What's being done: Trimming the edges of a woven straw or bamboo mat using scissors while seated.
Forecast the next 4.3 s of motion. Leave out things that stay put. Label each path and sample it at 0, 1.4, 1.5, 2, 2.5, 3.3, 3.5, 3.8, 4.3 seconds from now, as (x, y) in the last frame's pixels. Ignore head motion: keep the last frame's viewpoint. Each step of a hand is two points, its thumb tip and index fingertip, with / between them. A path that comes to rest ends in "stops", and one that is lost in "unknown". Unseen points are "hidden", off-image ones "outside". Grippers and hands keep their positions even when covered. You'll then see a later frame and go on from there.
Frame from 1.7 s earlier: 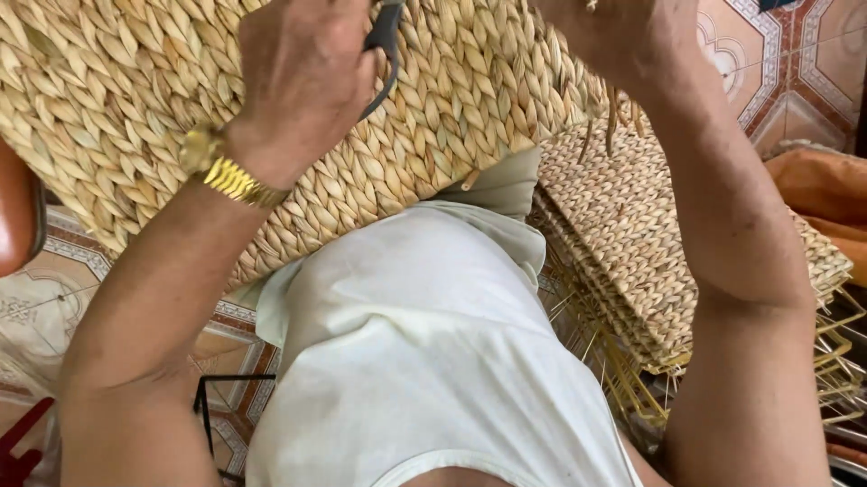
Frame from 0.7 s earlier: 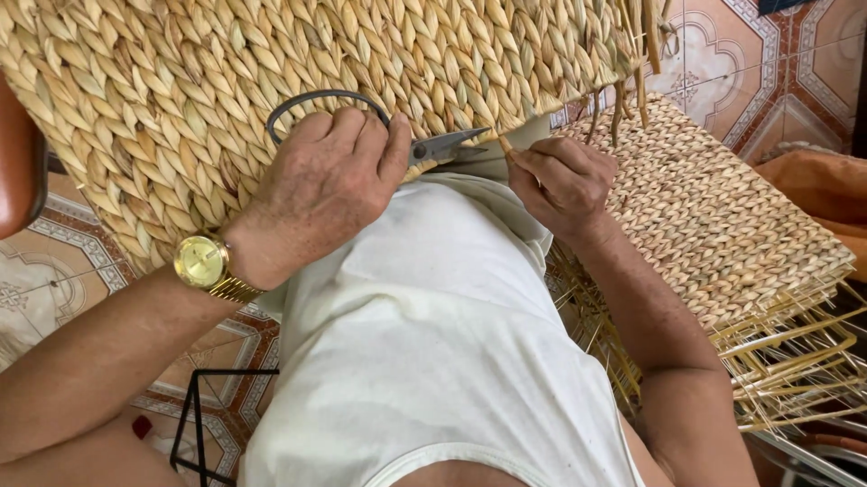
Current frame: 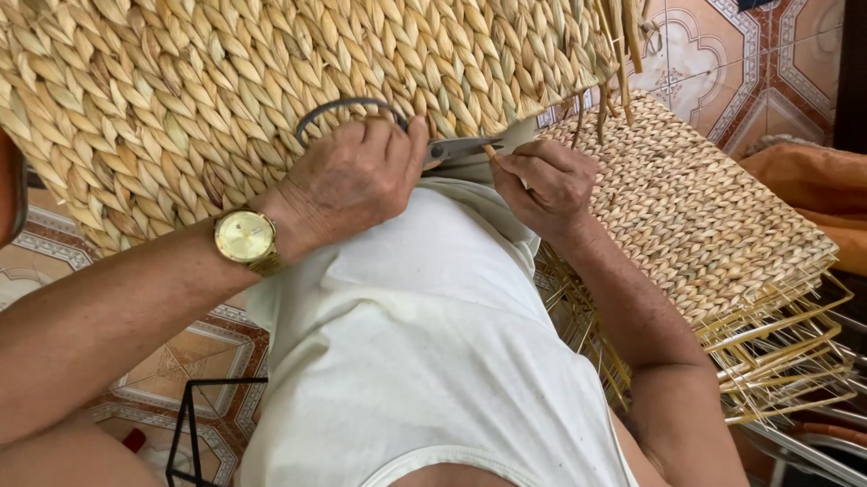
black-handled scissors: (433, 150) (431, 128) (440, 126) (447, 110) (459, 160) (488, 151) (459, 149) (431, 142) outside
woven straw mat: (298, 88) (272, 101) (269, 103) (284, 97) (304, 85) (305, 73) (314, 59) (317, 49) (338, 35)
left hand: (397, 150)/(415, 123) (394, 134)/(396, 113) (400, 133)/(404, 110) (421, 128)/(409, 108) (437, 195)/(423, 193) (457, 184)/(456, 189) (437, 188)/(442, 179) (414, 188)/(406, 181) outside
right hand: (496, 156)/(502, 162) (524, 92)/(523, 97) (525, 91)/(524, 97) (598, 59)/(588, 76) (544, 116)/(542, 119) (561, 124)/(558, 125) (623, 82)/(623, 80) (628, 63)/(629, 43) (630, 63)/(619, 64)

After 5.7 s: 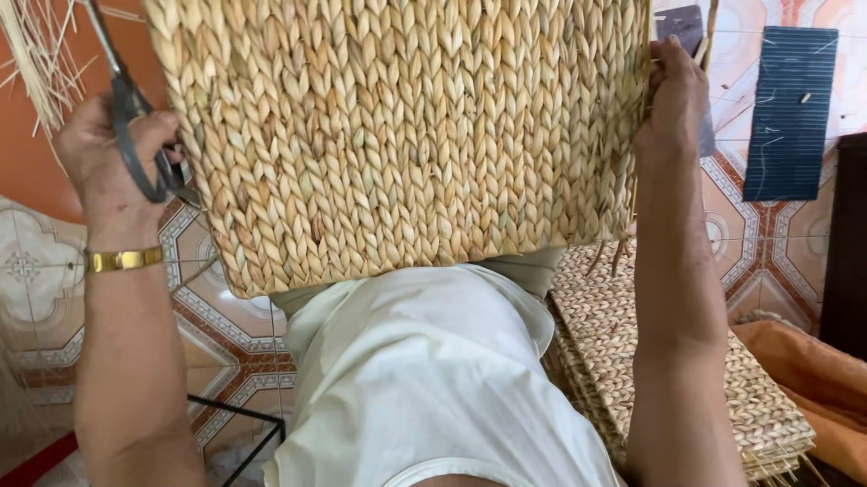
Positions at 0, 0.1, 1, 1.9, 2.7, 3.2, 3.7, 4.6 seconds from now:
black-handled scissors: (125, 95) (121, 97) (122, 171) (226, 81) (464, 28) (534, 19) outside (16, 95)
woven straw mat: (413, 129) (405, 130) (389, 82) (409, 148) hidden hidden (417, 132) (422, 222)
left hand: (171, 119)/(154, 109) (166, 120)/(147, 105) (135, 107)/(143, 97) (248, 109)/(232, 95) (434, 57)/(432, 26) (496, 29)/(495, 16) (476, 12)/(462, 8) (133, 133)/(90, 104)
right hand: (669, 48)/(650, 53) (681, 46)/(656, 53) (722, 49)/(686, 51) (614, 40)/(629, 23) unknown

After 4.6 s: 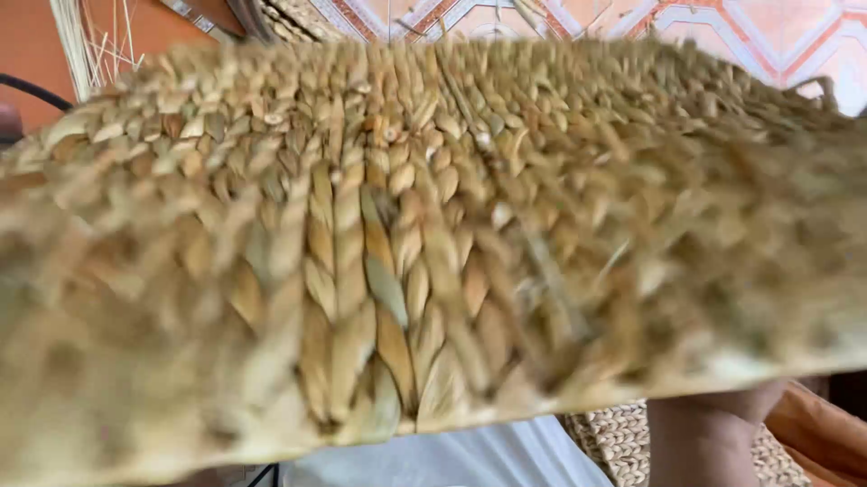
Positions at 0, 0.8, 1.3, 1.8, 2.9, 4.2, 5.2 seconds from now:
black-handled scissors: (30, 92) (182, 181) (155, 219) (164, 301) (198, 263) (223, 251) (227, 231)
woven straw mat: (433, 237) (425, 165) (400, 161) (379, 153) (371, 159) (379, 151) (365, 151)
left hand: (146, 135)/(104, 104) (210, 189)/(188, 169) (160, 235)/(142, 225) (146, 329)/(132, 298) (172, 280)/(165, 260) (194, 266)/(190, 247) (205, 241)/(193, 220)

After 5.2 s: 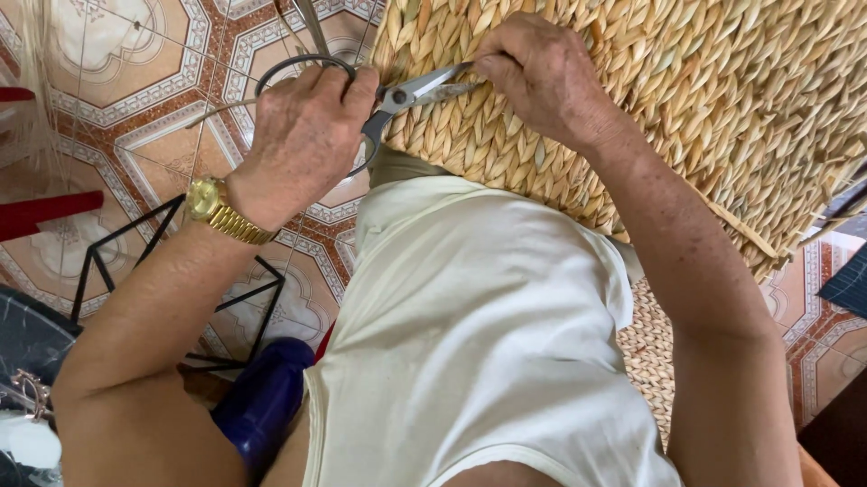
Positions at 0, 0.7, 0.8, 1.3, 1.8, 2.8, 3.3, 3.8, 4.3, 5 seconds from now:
black-handled scissors: (394, 99) (355, 72) (355, 71) (375, 80) (329, 48) (395, 44) (315, 36) outside outside (374, 29)
woven straw mat: (630, 95) (624, 98) (623, 98) (631, 97) (614, 106) (610, 108) (599, 97) (596, 84) (580, 95) (598, 97)
left hand: (366, 99)/(364, 66) (323, 114)/(317, 53) (323, 116)/(318, 54) (329, 91)/(337, 67) (317, 82)/(303, 46) (349, 54)/(353, 22) (297, 81)/(274, 15) (321, 14)/outside (276, 9)/outside (334, 38)/outside
right hand: (480, 57)/(489, 65) (479, 26)/(469, 31) (482, 21)/(473, 27) (485, 10)/(476, 4) unknown

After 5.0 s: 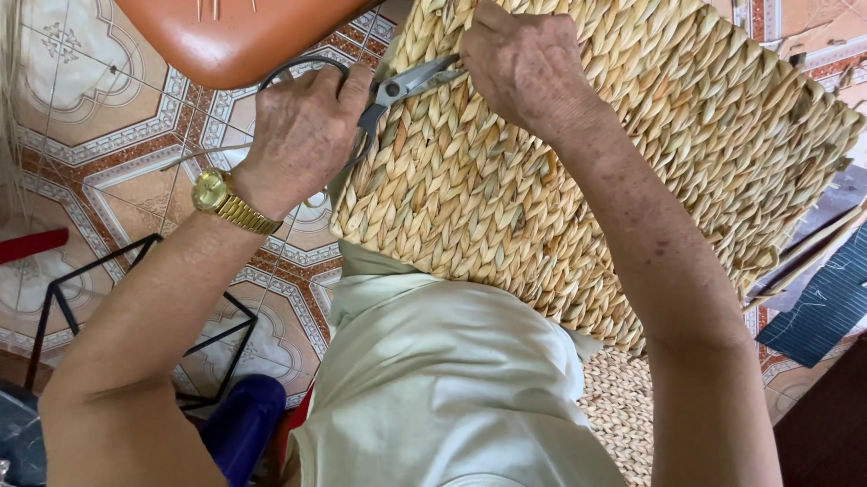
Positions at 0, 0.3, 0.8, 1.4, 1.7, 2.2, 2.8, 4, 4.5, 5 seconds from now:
black-handled scissors: (389, 91) (393, 80) (379, 116) (463, 118) (467, 121) (405, 53) (464, 162) (492, 158) (501, 176) (513, 175)
woven straw mat: (583, 156) (584, 160) (597, 161) (604, 167) (607, 168) (606, 169) (604, 177) (609, 180) (613, 186) (615, 189)
left hand: (353, 96)/(356, 65) (367, 93)/(360, 73) (356, 122)/(349, 84) (418, 117)/(438, 87) (427, 124)/(443, 92) (388, 88)/(386, 51) (427, 157)/(448, 127) (455, 156)/(472, 125) (464, 176)/(479, 148) (476, 171)/(491, 146)
right hand: (476, 44)/(489, 58) (495, 53)/(509, 60) (521, 128)/(522, 132) (544, 109)/(553, 115) (543, 110)/(553, 118) (617, 92)/(621, 75) (553, 152)/(552, 155) (573, 162)/(571, 171) (580, 166)/(580, 170) (577, 169)/(580, 174)

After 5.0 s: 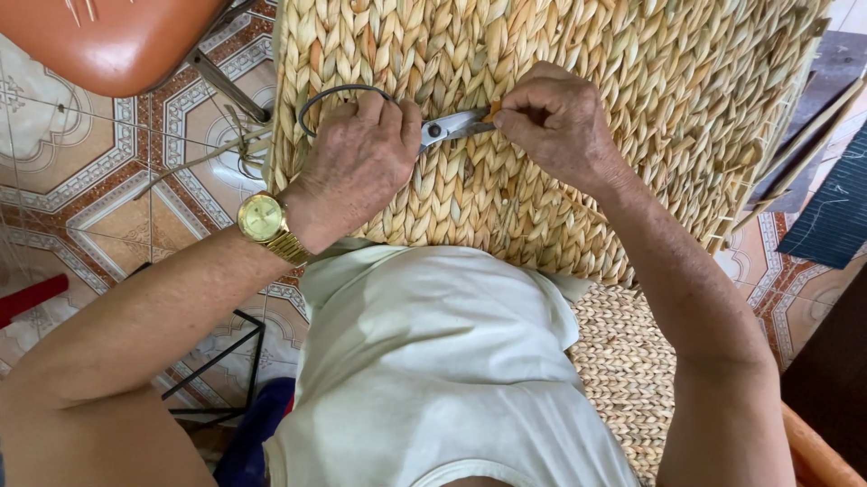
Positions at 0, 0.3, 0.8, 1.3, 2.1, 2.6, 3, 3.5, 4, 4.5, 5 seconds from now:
black-handled scissors: (431, 131) (363, 59) (413, 121) (442, 115) (375, 52) (408, 74) (414, 66) (436, 52) (386, 27) (373, 169) (423, 156)
woven straw mat: (542, 122) (536, 122) (532, 119) (530, 122) (538, 118) (529, 121) (528, 119) (538, 122) (522, 136) (519, 124) (520, 134)
left hand: (390, 136)/(398, 106) (360, 99)/(352, 68) (378, 126)/(384, 85) (396, 118)/(409, 85) (342, 82)/(338, 26) (364, 80)/(366, 42) (375, 76)/(374, 35) (389, 63)/(393, 30) (360, 51)/outside (331, 181)/(339, 142) (387, 159)/(395, 136)
right hand: (501, 110)/(505, 115) outside/(694, 9) (512, 102)/(517, 88) (516, 93)/(513, 99) (533, 43)/(555, 4) (507, 50)/(499, 44) (520, 14)/(514, 26) (534, 0)/(529, 12) (563, 4)/(569, 33) (481, 149)/(482, 144) (496, 132)/(504, 136)

